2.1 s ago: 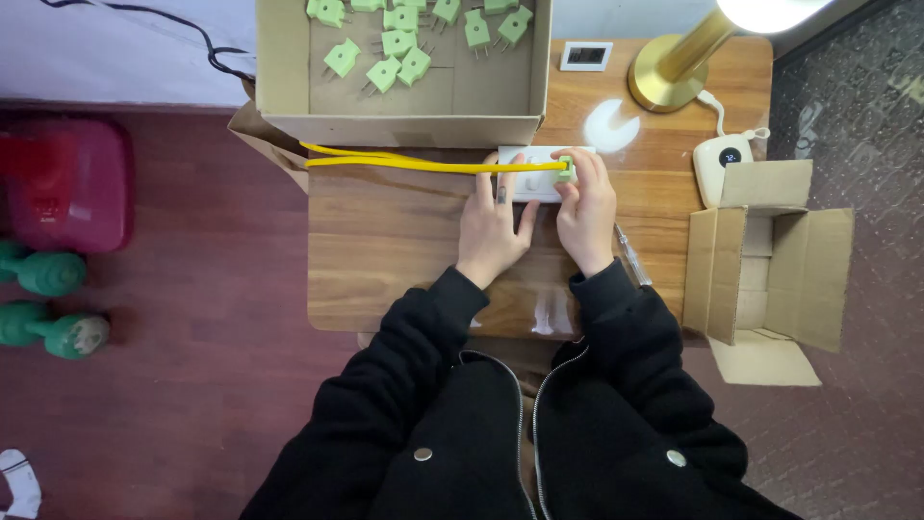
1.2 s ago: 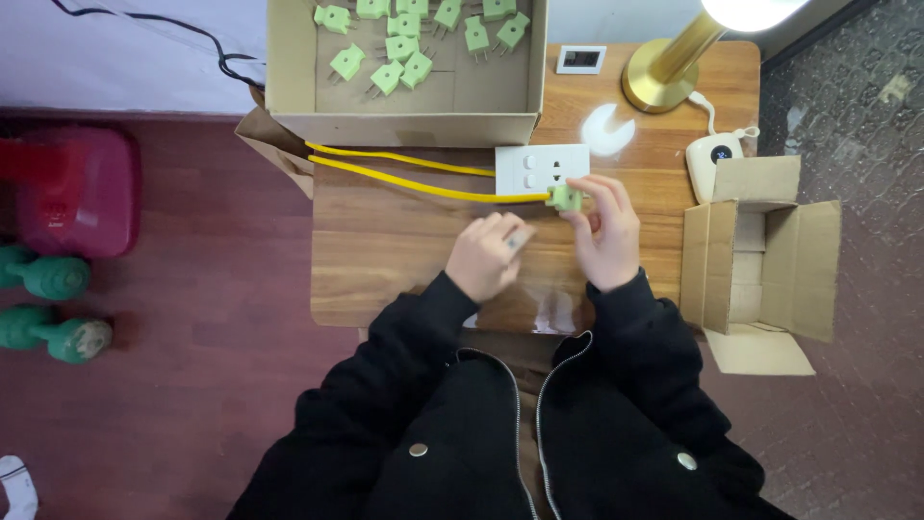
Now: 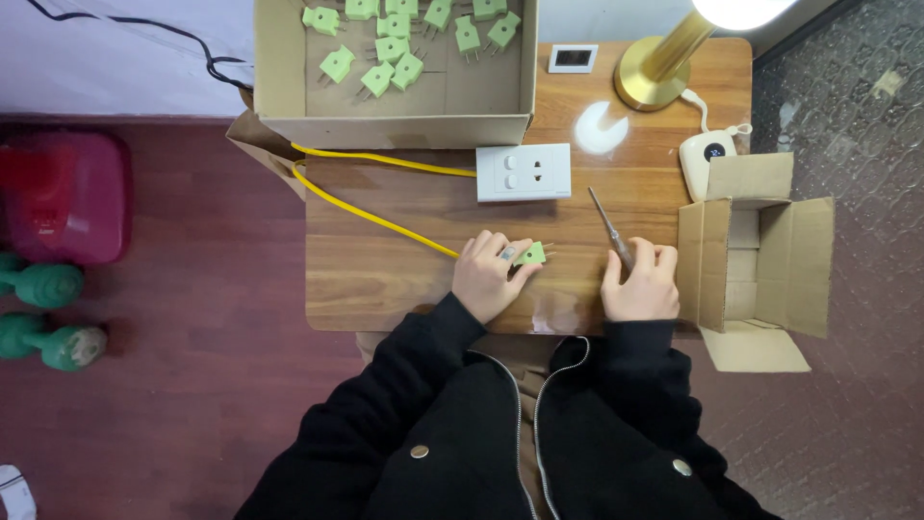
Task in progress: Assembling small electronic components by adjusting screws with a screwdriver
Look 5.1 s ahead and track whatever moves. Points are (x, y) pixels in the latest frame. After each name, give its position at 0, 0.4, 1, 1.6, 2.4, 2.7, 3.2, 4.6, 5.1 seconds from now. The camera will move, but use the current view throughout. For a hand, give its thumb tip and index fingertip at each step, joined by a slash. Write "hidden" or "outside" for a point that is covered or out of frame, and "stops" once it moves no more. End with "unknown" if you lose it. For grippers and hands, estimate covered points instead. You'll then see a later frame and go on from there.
clear-handled screwdriver: (615, 237) (623, 234) (574, 238) (559, 238) (551, 234) (545, 240) (548, 250) stops
right hand: (610, 258)/(629, 246) (622, 249)/(641, 258) (568, 241)/(586, 233) (552, 238)/(572, 235) (537, 234)/(565, 243) (539, 241)/(541, 242) (532, 255)/(550, 246) (559, 244)/(538, 247) (553, 249)/(545, 247)

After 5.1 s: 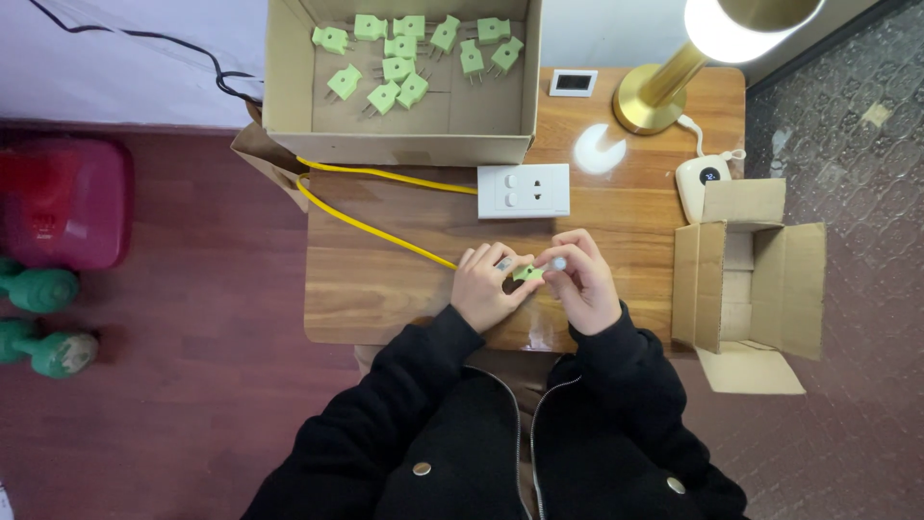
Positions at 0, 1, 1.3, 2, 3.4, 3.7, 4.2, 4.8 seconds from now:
right hand: (550, 266)/(543, 264) (529, 271)/(559, 257) (553, 264)/(543, 255) (558, 263)/(538, 257) (553, 271)/(530, 258) (529, 297)/(553, 278) (549, 278)/(541, 255) (555, 264)/(534, 239)

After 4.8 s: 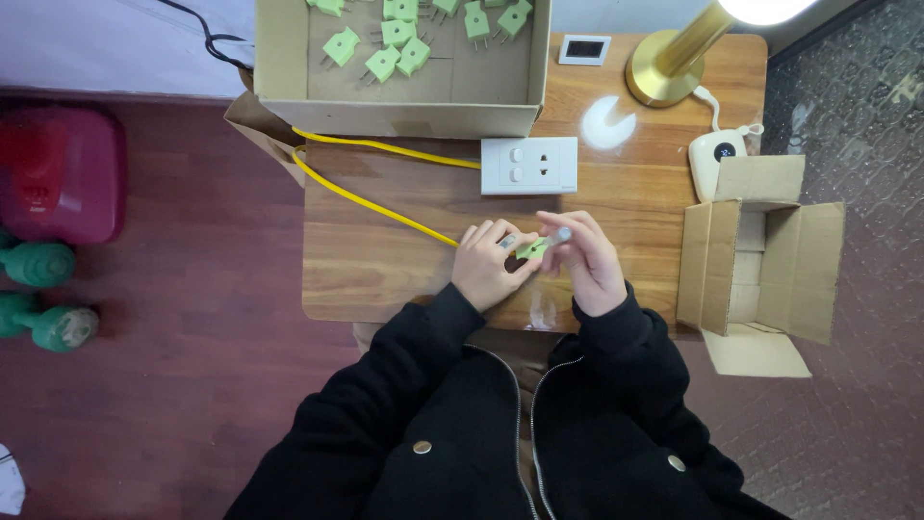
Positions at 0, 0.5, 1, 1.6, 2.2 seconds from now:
clear-handled screwdriver: (552, 240) (553, 246) (555, 250) (573, 242) (617, 222)
right hand: (562, 240)/(541, 215) (553, 248)/(540, 233) (537, 255)/(557, 241) (571, 238)/(577, 229) (615, 242)/(628, 233)

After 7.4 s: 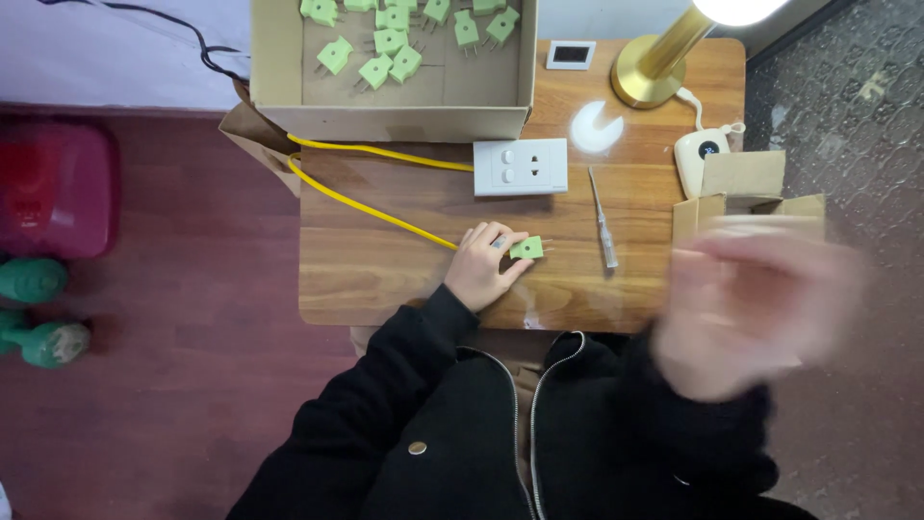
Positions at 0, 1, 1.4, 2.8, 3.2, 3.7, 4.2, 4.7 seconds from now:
green plug cover: hidden hidden hidden (548, 225) (563, 227) stops
left hand: (531, 262)/(525, 236) (526, 273)/(528, 248) (516, 271)/(515, 241) (508, 261)/(504, 259) stops
right hand: (690, 245)/(723, 245) (531, 273)/(537, 245) (532, 271)/(535, 247) (555, 234)/(550, 223) (567, 241)/(564, 227) (565, 244)/(565, 230) (548, 252)/(544, 252) (548, 252)/(545, 252)

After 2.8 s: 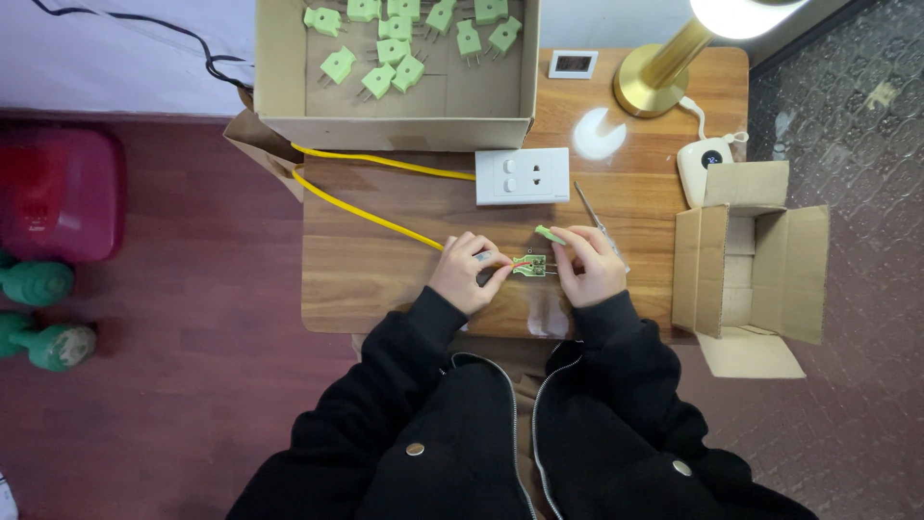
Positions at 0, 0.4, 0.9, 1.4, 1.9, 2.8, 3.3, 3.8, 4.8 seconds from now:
green plug cover: (550, 234) (564, 236) stops
right hand: (556, 244)/(551, 233) (569, 251)/(566, 237) (567, 253)/(567, 239) (550, 261)/(546, 261) (550, 261)/(547, 261) (563, 254)/(562, 254) (546, 273)/(547, 266) (546, 272)/(548, 269) (547, 268)/(549, 257)

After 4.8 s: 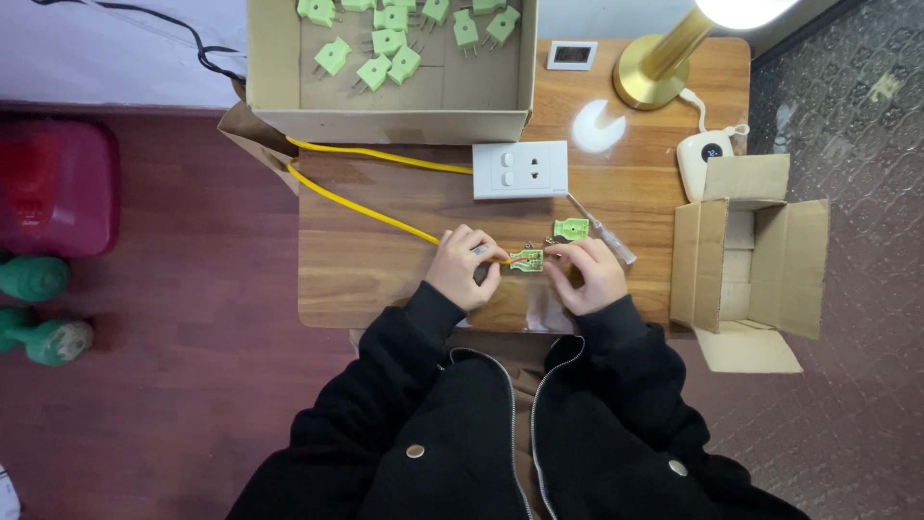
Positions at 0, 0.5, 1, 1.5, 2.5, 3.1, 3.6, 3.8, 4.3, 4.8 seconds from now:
metal plug prong: (556, 257) hidden hidden hidden (553, 248) (548, 250) (541, 265) stops
left hand: (499, 268)/(501, 263) (492, 272)/(501, 264) (501, 235)/(509, 230) (512, 211)/(516, 209) (528, 274)/(525, 245) stops
right hand: (545, 262)/(547, 251) (538, 267)/(540, 249) (537, 269)/(539, 250) (536, 269)/(539, 250) (557, 257)/(558, 249) (552, 256)/(555, 256) (540, 264)/(545, 262) (537, 265)/(539, 261) (564, 248)/(562, 245) (562, 248)/(563, 249)

